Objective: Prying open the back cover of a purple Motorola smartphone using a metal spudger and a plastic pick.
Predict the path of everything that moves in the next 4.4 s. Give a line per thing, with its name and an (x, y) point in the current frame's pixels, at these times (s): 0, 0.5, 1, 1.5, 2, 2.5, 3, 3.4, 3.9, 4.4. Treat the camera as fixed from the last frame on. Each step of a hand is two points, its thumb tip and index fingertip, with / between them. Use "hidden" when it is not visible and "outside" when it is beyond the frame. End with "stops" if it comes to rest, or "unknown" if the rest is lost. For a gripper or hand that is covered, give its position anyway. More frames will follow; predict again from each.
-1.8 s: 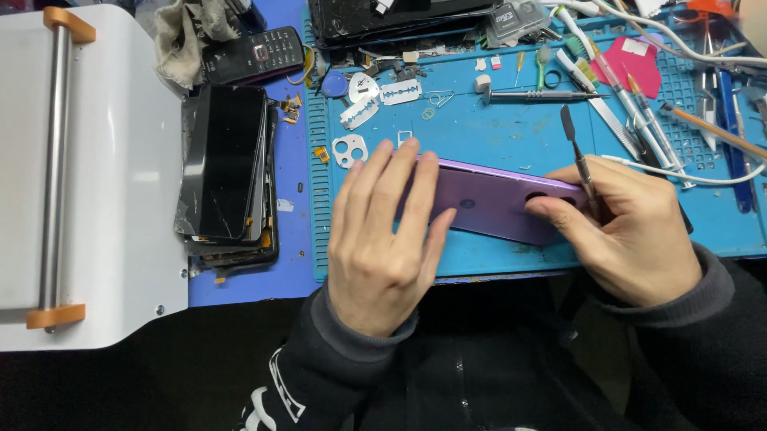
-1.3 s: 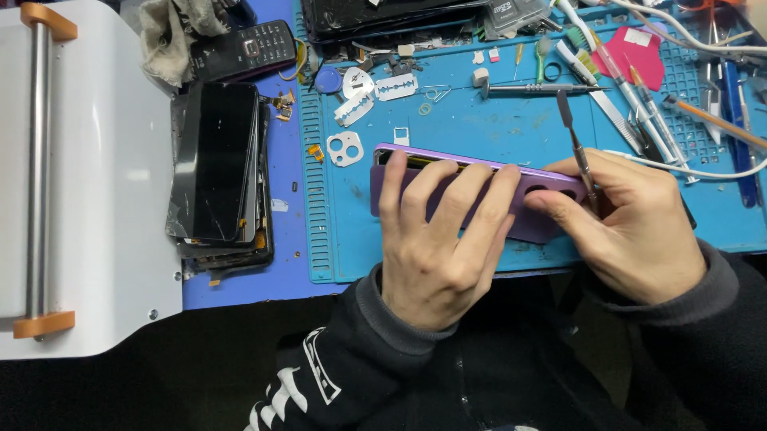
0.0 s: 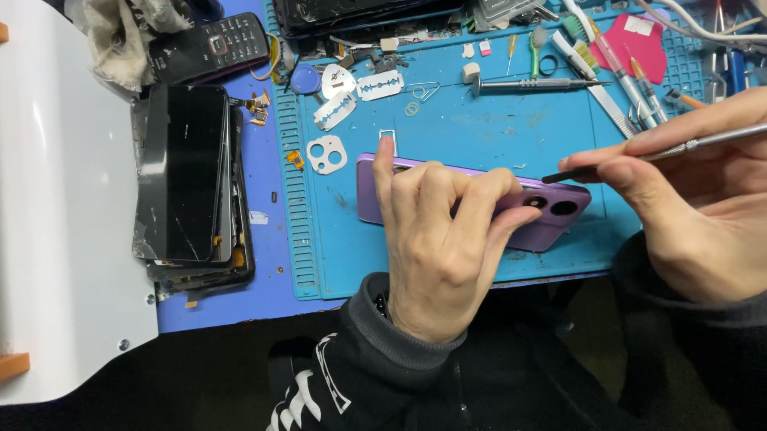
metal spudger: (681, 148) (667, 148) (664, 149) (672, 158) (667, 150) (670, 149) (678, 145) (664, 156) (697, 120) (703, 129)
left hand: (532, 211)/(510, 182) (530, 211)/(509, 182) (530, 208)/(510, 185) (530, 213)/(513, 189) (532, 214)/(511, 194) (528, 214)/(511, 194) (530, 217)/(510, 197) (524, 216)/(509, 193) (532, 214)/(527, 172) (530, 217)/(519, 182)
right hand: (612, 153)/(638, 139) (602, 155)/(634, 129) (589, 166)/(629, 142) (612, 164)/(635, 133) (590, 171)/(631, 149) (604, 162)/(642, 133) (601, 154)/(582, 165) (594, 166)/(633, 140) (584, 167)/(612, 144) (581, 174)/(608, 151)

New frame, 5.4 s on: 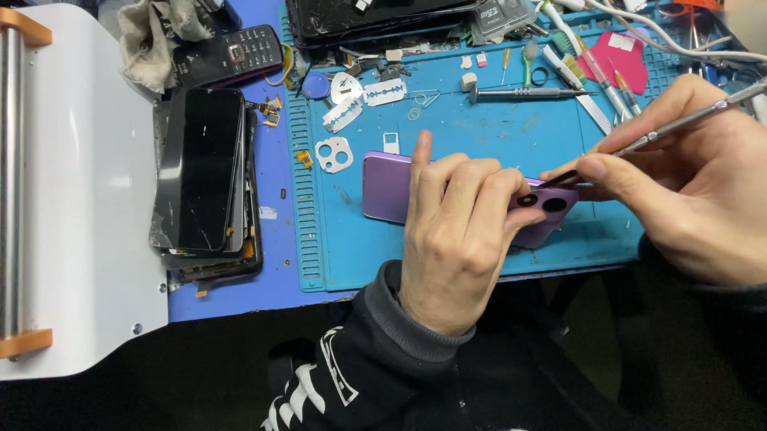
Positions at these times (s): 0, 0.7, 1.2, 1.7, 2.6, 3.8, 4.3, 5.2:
metal spudger: (671, 128) (669, 125) (667, 128) (675, 136) (681, 128) (679, 137) (690, 138) (678, 140)
left hand: (536, 215)/(520, 181) (536, 216)/(521, 182) (537, 217)/(527, 185) (537, 217)/(523, 184) (532, 221)/(537, 180) (546, 224)/(539, 180) stops
right hand: (595, 158)/(622, 140) (591, 163)/(613, 146) (560, 174)/(586, 154) (599, 165)/(627, 144) (599, 161)/(631, 138) (607, 153)/(636, 135) (624, 152)/(654, 129) (609, 155)/(633, 137)

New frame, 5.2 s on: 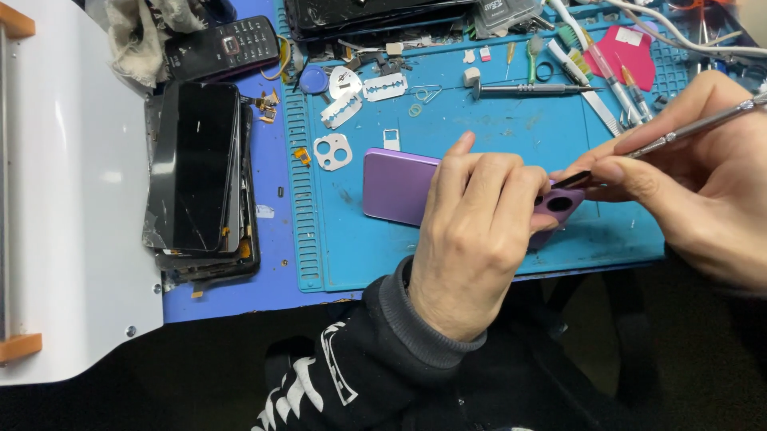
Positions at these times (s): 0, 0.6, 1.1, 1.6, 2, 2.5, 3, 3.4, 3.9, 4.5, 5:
metal spudger: (686, 133) (716, 156) (703, 144) (702, 143) (697, 149) (685, 136) (683, 130) (672, 123) (673, 129) (658, 114) (670, 119)
left hand: (552, 217)/(544, 178) (559, 223)/(556, 188) (549, 223)/(547, 164) (552, 226)/(543, 186) (554, 226)/(543, 192) (554, 225)/(541, 194) (552, 221)/(542, 183) (550, 217)/(543, 185) (554, 222)/(544, 190) (551, 225)/(543, 188) (548, 222)/(545, 182)
right hand: (614, 149)/(639, 130) (682, 149)/(649, 179) (633, 154)/(672, 125) (628, 158)/(669, 122) (624, 160)/(663, 128) (610, 161)/(637, 140) (614, 159)/(645, 127) (611, 157)/(640, 133) (599, 165)/(623, 145) (592, 165)/(611, 148) (598, 159)/(622, 140)

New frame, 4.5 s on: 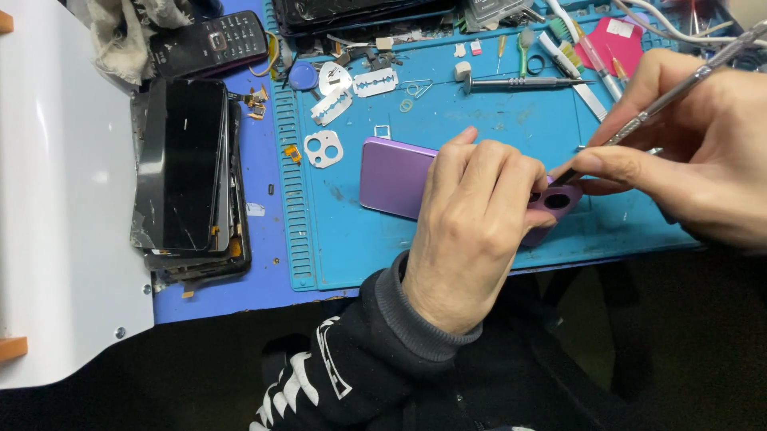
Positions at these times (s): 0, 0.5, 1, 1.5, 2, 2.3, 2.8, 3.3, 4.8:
purple smartphone: (470, 189) (472, 190) (470, 190) (472, 191) (453, 216) (462, 226) (458, 222) (467, 224) (464, 213)
metal spudger: (659, 104) (671, 109) (694, 123) (711, 140) (703, 136) (695, 127) (621, 197) (596, 205) (710, 100)
left hand: (551, 218)/(542, 180) (548, 214)/(545, 174) (549, 213)/(541, 174) (548, 218)/(557, 161) (539, 213)/(518, 171) (565, 230)/(534, 191) (565, 226)/(533, 181) (568, 231)/(538, 188) (567, 230)/(541, 191)
right hand: (592, 157)/(611, 140) (598, 150)/(622, 131) (638, 151)/(665, 140) (632, 164)/(654, 141) (624, 161)/(641, 139) (613, 153)/(637, 128) (591, 203)/(557, 169) (592, 208)/(562, 179) (697, 106)/(690, 95)

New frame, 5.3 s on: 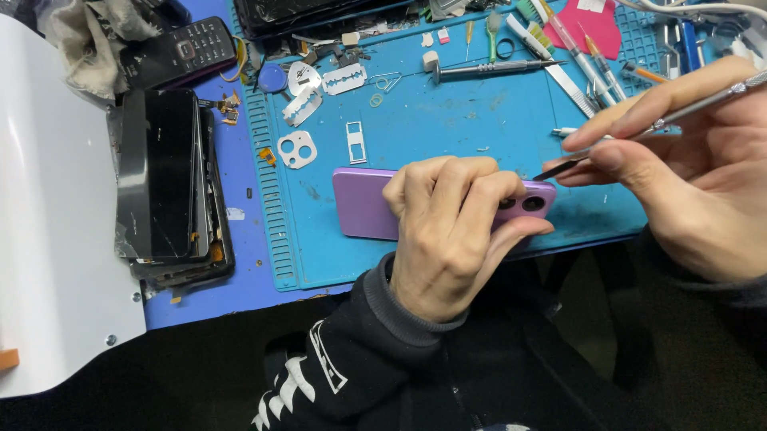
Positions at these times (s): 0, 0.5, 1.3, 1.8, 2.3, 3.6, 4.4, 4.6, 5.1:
metal spudger: (671, 119) (651, 100) (573, 73) (582, 74) (561, 61) (669, 96) (629, 88) (622, 88) (633, 100)
right hand: (604, 138)/(637, 102) (593, 135)/(609, 113) (539, 151)/(543, 135) (544, 153)/(551, 139) (521, 165)/(537, 141) (592, 136)/(615, 115) (572, 144)/(584, 122) (563, 144)/(574, 127) (567, 153)/(587, 128)

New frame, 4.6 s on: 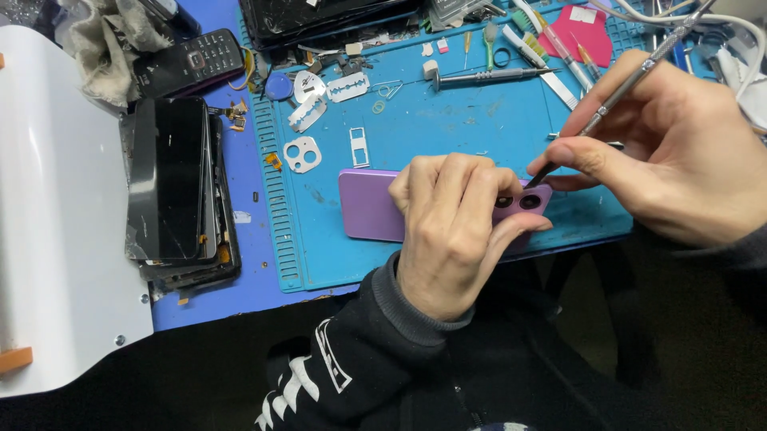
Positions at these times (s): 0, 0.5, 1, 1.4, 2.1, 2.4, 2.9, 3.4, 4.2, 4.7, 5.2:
metal spudger: (623, 90) (633, 102) (643, 99) (661, 107) (655, 106) (668, 105) (654, 109) (662, 104) (662, 98) (659, 106) (672, 112)
left hand: (547, 224)/(515, 188) (546, 227)/(512, 186) (548, 225)/(512, 188) (549, 226)/(515, 185) (550, 227)/(512, 186) (552, 228)/(512, 187) (553, 229)/(515, 185) (550, 231)/(510, 191) (542, 224)/(537, 170) (537, 227)/(526, 172) (543, 222)/(527, 173)
right hand: (564, 145)/(575, 128) (569, 154)/(588, 129) (578, 150)/(594, 125) (587, 151)/(615, 124) (578, 155)/(608, 126) (585, 148)/(624, 114) (577, 157)/(599, 134) (579, 152)/(612, 121) (589, 146)/(613, 116) (579, 151)/(605, 122) (595, 149)/(628, 122)

